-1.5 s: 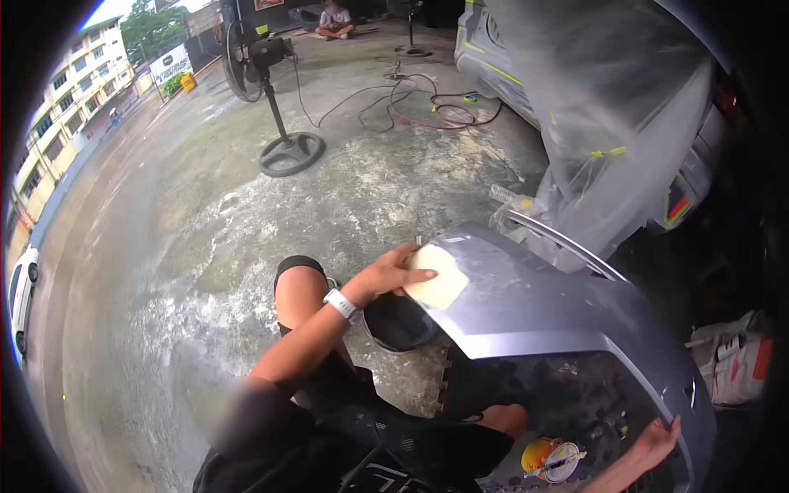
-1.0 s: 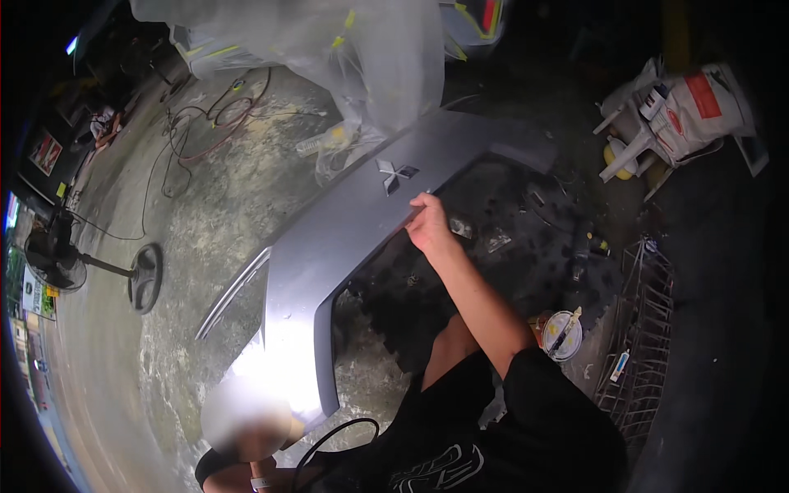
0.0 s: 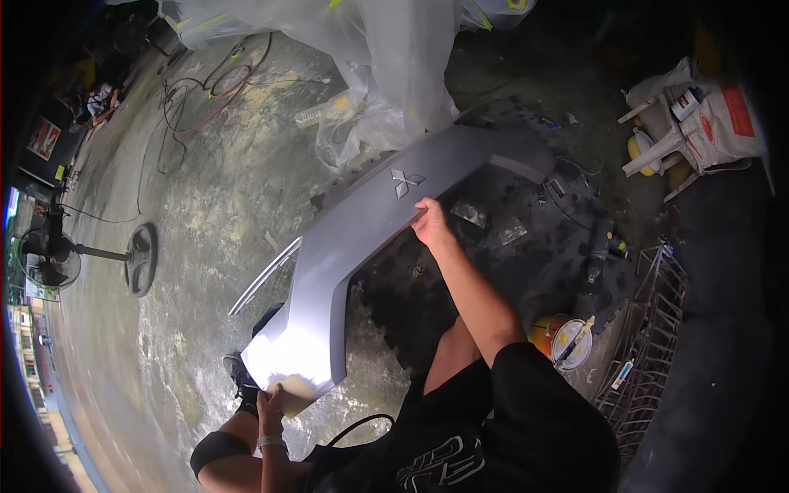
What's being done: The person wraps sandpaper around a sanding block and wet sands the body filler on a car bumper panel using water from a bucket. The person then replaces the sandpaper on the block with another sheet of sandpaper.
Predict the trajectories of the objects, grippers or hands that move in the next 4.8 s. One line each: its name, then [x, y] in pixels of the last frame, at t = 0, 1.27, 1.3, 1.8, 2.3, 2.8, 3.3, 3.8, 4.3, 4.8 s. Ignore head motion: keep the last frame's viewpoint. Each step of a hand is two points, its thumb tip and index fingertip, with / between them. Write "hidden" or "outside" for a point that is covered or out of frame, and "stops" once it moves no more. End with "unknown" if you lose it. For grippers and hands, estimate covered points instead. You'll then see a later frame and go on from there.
silver car bumper panel: [364, 222] [326, 289] [320, 290] [245, 312] [247, 325] [258, 327] [253, 310] [258, 307] [262, 308] [279, 286]
dark brown sanding block: hidden hidden hidden hidden hidden hidden [299, 378] [303, 387] [294, 407] [282, 366]
black sandpaper sheet with olive back: hidden hidden hidden hidden hidden hidden hidden [290, 374] [279, 394] [261, 344]
left hand: [277, 383]/[275, 391] [260, 372]/[249, 369] [263, 371]/[254, 368] [207, 333]/[208, 322] [222, 355]/[223, 338] [230, 356]/[237, 344] [223, 340]/[231, 328] [226, 335]/[233, 324] [232, 336]/[237, 326] [261, 346]/[261, 339]
right hand: [417, 199]/[416, 195] [348, 347]/[346, 345] [345, 347]/[343, 346] [325, 335]/[322, 325] [297, 324]/[287, 304] [296, 336]/[284, 318] [309, 379]/[285, 368] [319, 385]/[293, 385] [306, 401]/[282, 401] [287, 368]/[272, 337]

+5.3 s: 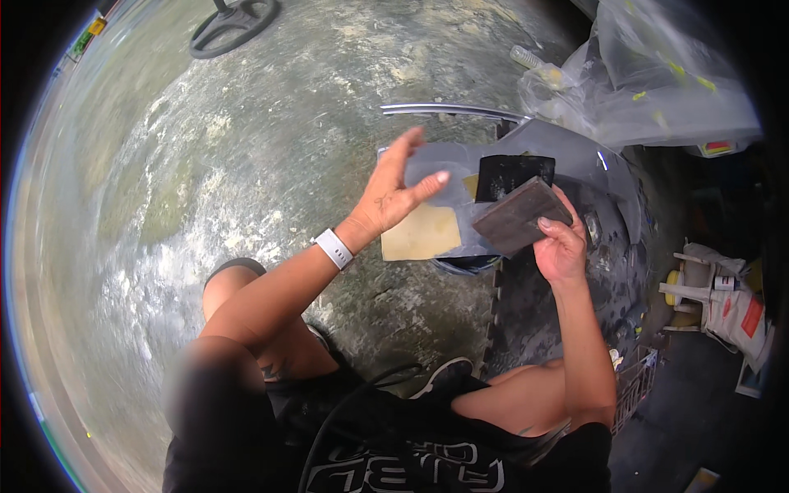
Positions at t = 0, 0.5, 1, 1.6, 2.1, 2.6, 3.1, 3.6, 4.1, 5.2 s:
dark brown sanding block: [520, 217] [512, 210] [522, 187] [604, 221] [607, 263] [543, 253] [556, 222] [479, 232] [410, 205] [398, 202]
black sandpaper sheet with olive back: [510, 175] [425, 129] [474, 241] [547, 245] [538, 253] [511, 232] [441, 164] [433, 219] [382, 221] [391, 196]
left hand: [440, 177]/[410, 127] [414, 134]/[423, 138] [456, 227]/[467, 224] [533, 276]/[528, 271] [534, 274]/[529, 277] [503, 231]/[513, 206] [441, 171]/[446, 149] [442, 196]/[443, 174] [367, 163]/[414, 165] [330, 160]/[416, 161]
right hand: [546, 219]/[545, 178] [530, 212]/[529, 183] [556, 190]/[558, 175] [638, 216]/[639, 210] [641, 245]/[640, 234] [573, 212]/[559, 206] [592, 180]/[566, 181] [470, 203]/[509, 163] [381, 188]/[433, 147] [383, 208]/[403, 172]

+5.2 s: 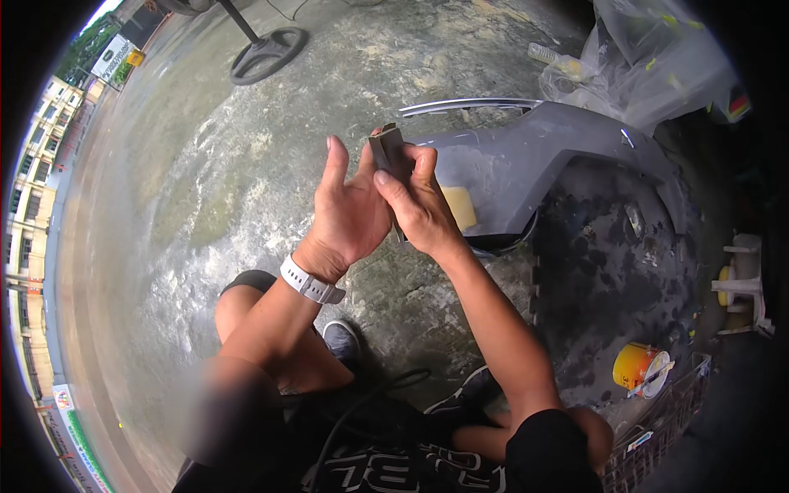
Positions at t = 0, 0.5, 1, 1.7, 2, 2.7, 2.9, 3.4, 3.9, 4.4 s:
silver car bumper panel: [530, 158] [530, 158] [530, 158] [530, 158] [522, 152] [542, 132] [533, 131] [539, 170] stops
dark brown sanding block: [393, 173] [445, 182] [446, 174] [496, 156] [527, 195] [491, 217] [481, 223] [458, 237] [449, 230] [457, 213]
black sandpaper sheet with olive back: [385, 166] [433, 180] [447, 163] [493, 156] [524, 192] [488, 215] [478, 222] [455, 236] [447, 230] [455, 213]
left hand: [321, 134]/[408, 136] [438, 176]/[421, 144] [441, 173]/[446, 160] [439, 170]/[409, 126] [417, 148]/[412, 152] [422, 99]/[448, 111] [412, 99]/[439, 113] [436, 162]/[438, 180] [443, 165]/[444, 182] [444, 165]/[446, 182]
right hand: [374, 175]/[400, 149] [449, 148]/[439, 146] [445, 149]/[455, 143] [501, 121]/[497, 110] [528, 210]/[535, 191] [490, 227]/[490, 201] [469, 241]/[482, 213] [445, 252]/[466, 218] [433, 245]/[452, 213] [437, 228]/[455, 198]

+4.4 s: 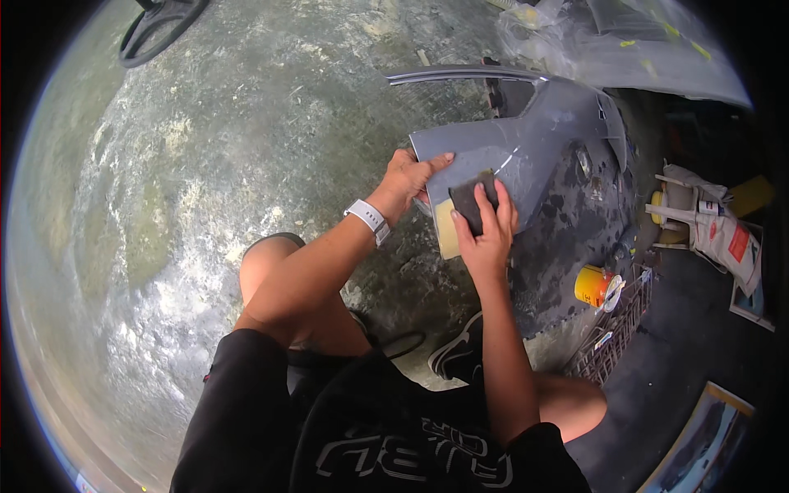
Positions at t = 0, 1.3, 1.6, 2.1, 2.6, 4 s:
silver car bumper panel: [528, 142] [548, 134] [546, 134] [548, 134] [544, 137] [539, 133]
dark brown sanding block: [475, 203] [497, 208] [498, 208] [489, 214] [491, 228] [482, 222]
black sandpaper sheet with olive back: [472, 203] [495, 206] [497, 206] [487, 212] [490, 226] [480, 219]
left hand: [452, 150]/[445, 162] [466, 168]/[445, 115] [463, 170]/[438, 118] [499, 174]/[478, 126] stops
right hand: [452, 218]/[473, 189] [478, 210]/[509, 190] [477, 215]/[506, 193] [463, 222]/[497, 205] [470, 221]/[505, 220] [462, 218]/[496, 215]

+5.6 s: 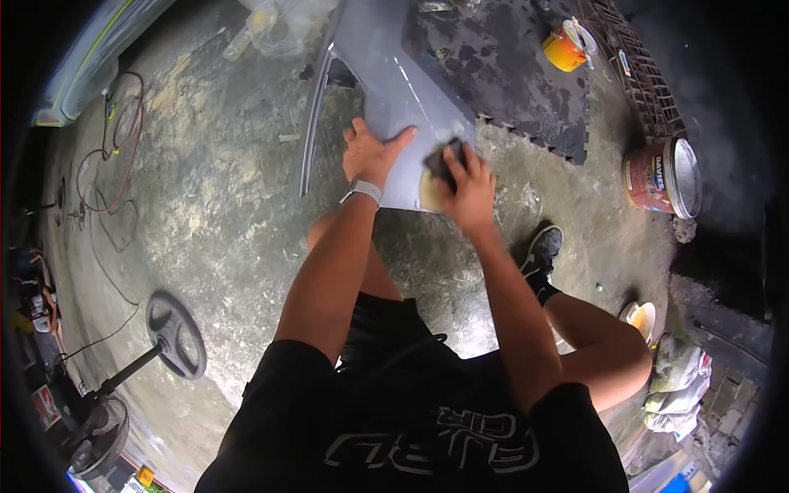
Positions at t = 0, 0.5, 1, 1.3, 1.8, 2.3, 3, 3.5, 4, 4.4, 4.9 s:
dark brown sanding block: [446, 163] [464, 142] [459, 143] [449, 196] [448, 190] [444, 176] [441, 155] [434, 171] [425, 194] [434, 165] [422, 192]
black sandpaper sheet with olive back: [444, 163] [461, 142] [457, 143] [447, 196] [445, 190] [442, 176] [439, 155] [432, 172] [423, 194] [432, 165] [419, 193]
right hand: [435, 183]/[444, 151] [449, 161]/[461, 132] [447, 163]/[458, 132] [442, 206]/[449, 174] [442, 201]/[447, 169] [436, 192]/[442, 161] [433, 175]/[440, 143] [426, 188]/[431, 155] [422, 204]/[425, 173] [425, 183]/[432, 152] [417, 205]/[421, 173]

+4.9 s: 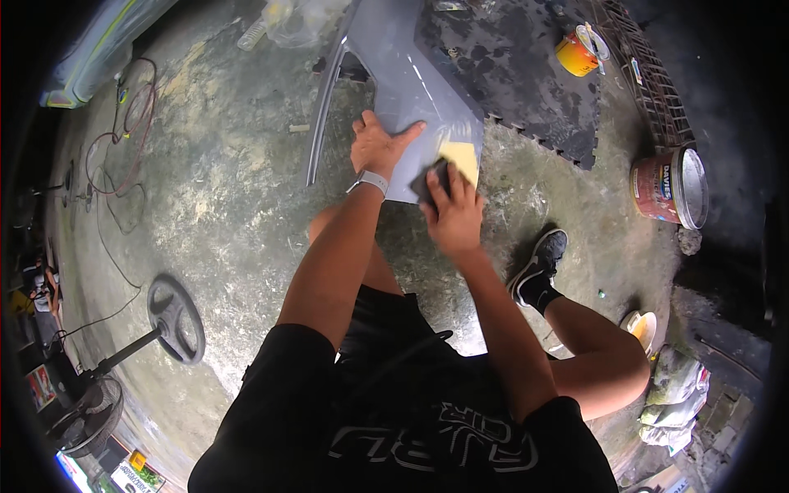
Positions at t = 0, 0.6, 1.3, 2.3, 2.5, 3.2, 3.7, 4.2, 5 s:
dark brown sanding block: [433, 185] [441, 187] [455, 153] [459, 175] [461, 190] [466, 153] [461, 152] [451, 162] [453, 132]
black sandpaper sheet with olive back: [430, 185] [440, 170] [452, 152] [457, 184] [458, 189] [464, 152] [458, 152] [448, 162] [451, 132]
right hand: [428, 198]/[433, 165] [432, 203]/[435, 171] [445, 171]/[453, 140] [452, 188]/[464, 157] [451, 201]/[462, 170] [456, 168]/[468, 136] [451, 169]/[461, 139] [440, 180]/[447, 149] [439, 155]/[449, 124]

